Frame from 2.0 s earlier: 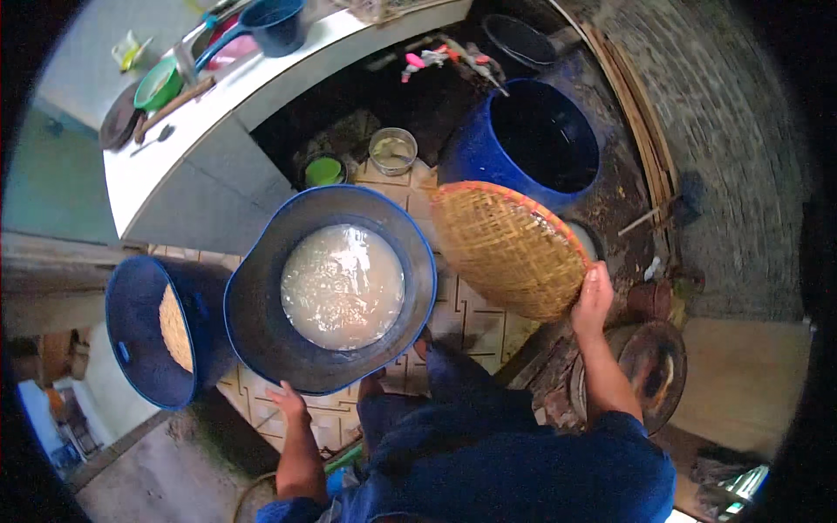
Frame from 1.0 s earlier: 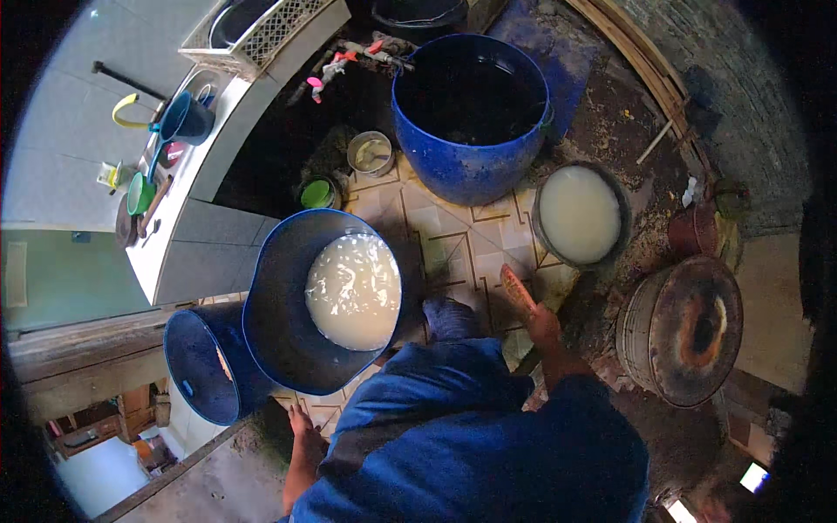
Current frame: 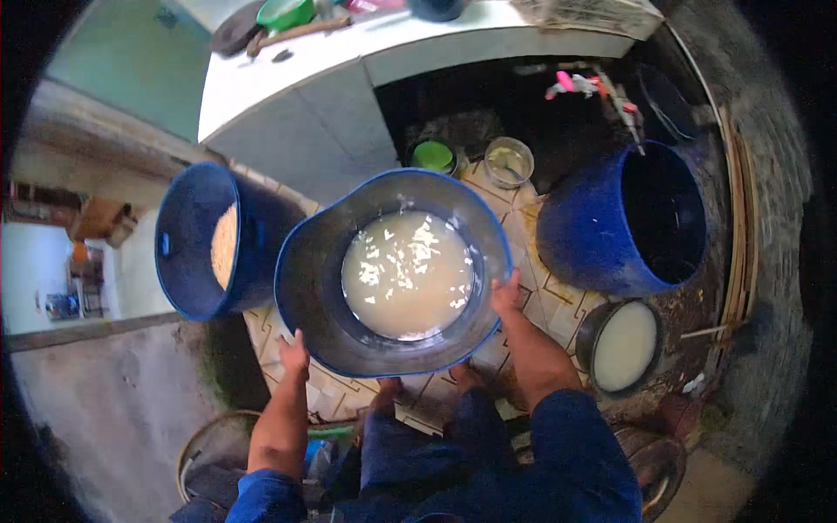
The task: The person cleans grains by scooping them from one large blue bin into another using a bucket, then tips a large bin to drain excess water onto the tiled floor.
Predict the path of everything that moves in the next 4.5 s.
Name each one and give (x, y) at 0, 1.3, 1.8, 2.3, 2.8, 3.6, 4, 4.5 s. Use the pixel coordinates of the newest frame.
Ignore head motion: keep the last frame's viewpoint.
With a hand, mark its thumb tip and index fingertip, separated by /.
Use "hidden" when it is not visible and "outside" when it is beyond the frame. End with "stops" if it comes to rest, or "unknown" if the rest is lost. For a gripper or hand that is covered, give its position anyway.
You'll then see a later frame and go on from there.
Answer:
large blue plastic bin with warped rim: (394, 272) (386, 277) (387, 282) (385, 284) (355, 310) (351, 304) (381, 290) (423, 283)
left hand: (300, 331)/(278, 333) (285, 320)/(286, 329) (290, 318)/(292, 326) (286, 295)/(287, 301) (273, 354)/(275, 359) (262, 363)/(258, 363) (268, 353)/(262, 351) (336, 352)/(298, 339)
right hand: (494, 279)/(515, 270) (524, 282)/(532, 278) (527, 256)/(537, 261) (531, 286)/(541, 290) (491, 280)/(500, 283) (468, 293)/(476, 302) (513, 289)/(518, 299) (536, 282)/(537, 299)

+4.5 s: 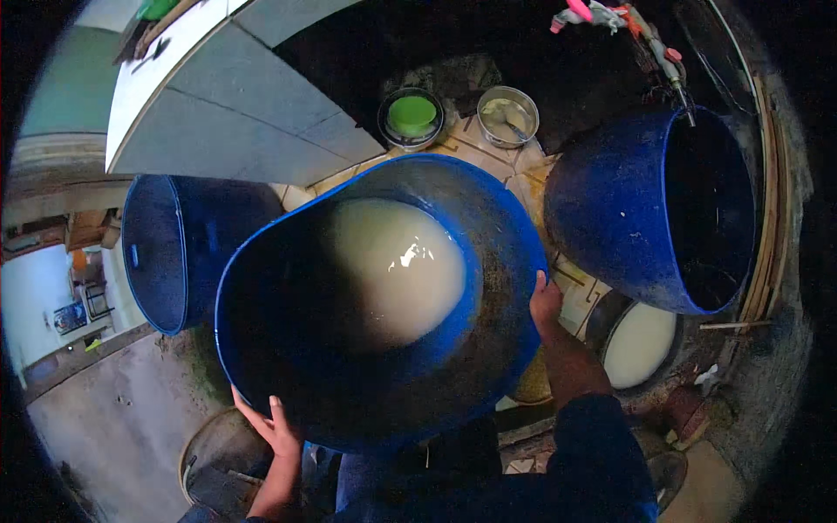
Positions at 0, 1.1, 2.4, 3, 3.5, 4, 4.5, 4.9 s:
large blue plastic bin with warped rim: (379, 301) (393, 284) (364, 301) (350, 303) (391, 298) (393, 294) (400, 300) (407, 304)
left hand: (273, 398)/(236, 381) (420, 415)/(349, 372) (295, 313)/(321, 310) (271, 327)/(297, 319) (250, 335)/(276, 329) (248, 336)/(269, 330) (242, 335)/(267, 327) (236, 330)/(261, 320)
right hand: (540, 273)/(541, 292) (364, 399)/(356, 352) (407, 390)/(412, 378) (375, 390)/(393, 373) (355, 383)/(386, 380) (381, 371)/(413, 370) (404, 373)/(432, 364) (416, 382)/(440, 375)

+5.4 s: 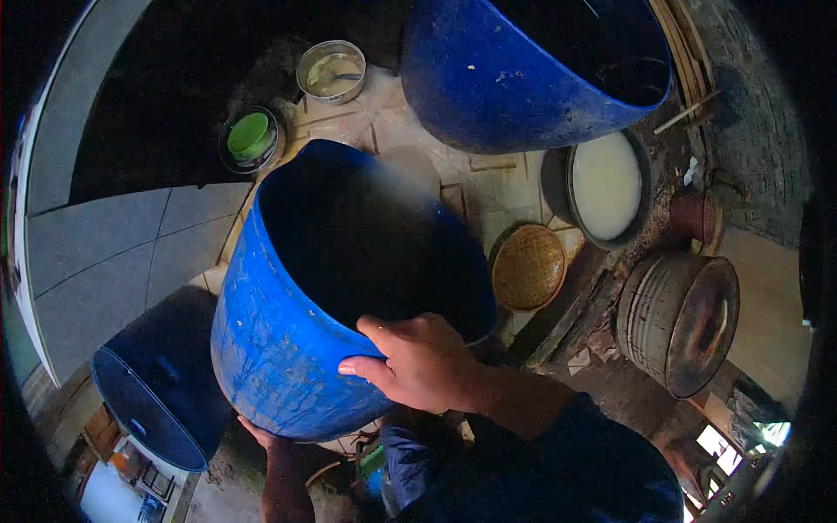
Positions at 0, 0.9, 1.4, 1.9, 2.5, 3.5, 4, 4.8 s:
large blue plastic bin with warped rim: (348, 292) (379, 279) (360, 288) (394, 269) (361, 288) (362, 287) (353, 291) (391, 248)
right hand: (347, 367)/(383, 351) (363, 358)/(392, 339) (372, 350)/(396, 332) (374, 347)/(399, 327) (378, 344)/(403, 325) (390, 334)/(411, 321) (379, 343)/(397, 329) (378, 347)/(401, 336)

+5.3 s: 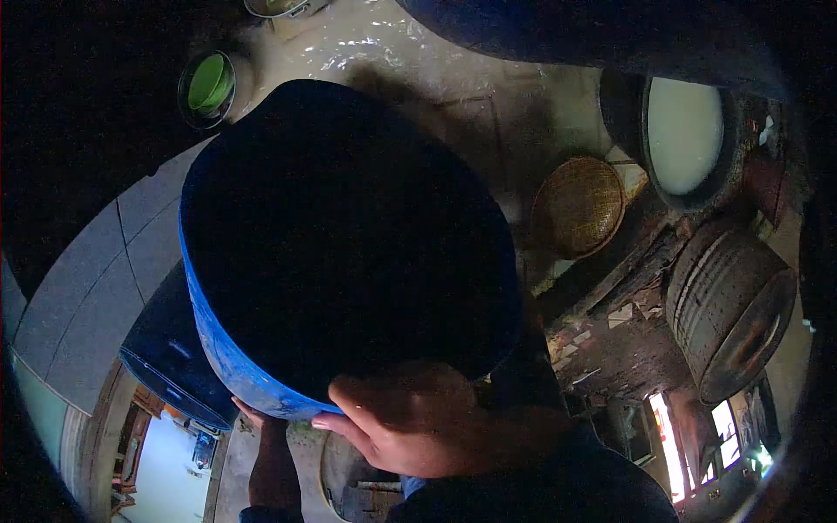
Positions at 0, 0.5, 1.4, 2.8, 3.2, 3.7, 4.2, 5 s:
large blue plastic bin with warped rim: (344, 251) (344, 245) (345, 260) (316, 322) (318, 338) (331, 435) (358, 487) (403, 502)
right hand: (324, 428)/(361, 414) (332, 425)/(362, 401) (340, 404)/(384, 384) (314, 499)/(343, 506) (344, 493)/(370, 490) outside outside outside

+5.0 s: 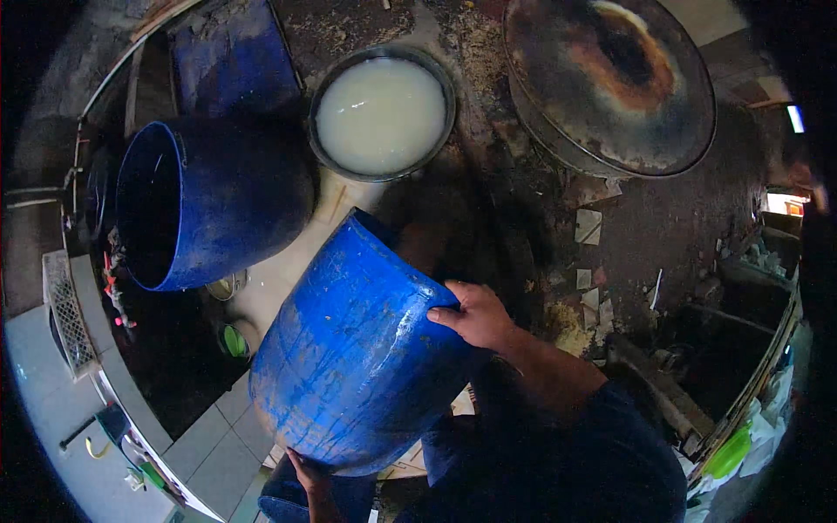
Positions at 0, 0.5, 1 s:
left hand: (288, 450)/(303, 432) (280, 463)/(292, 448) (294, 495)/(307, 479)
right hand: (431, 316)/(439, 303) (461, 295)/(461, 286) (519, 261)/(509, 244)

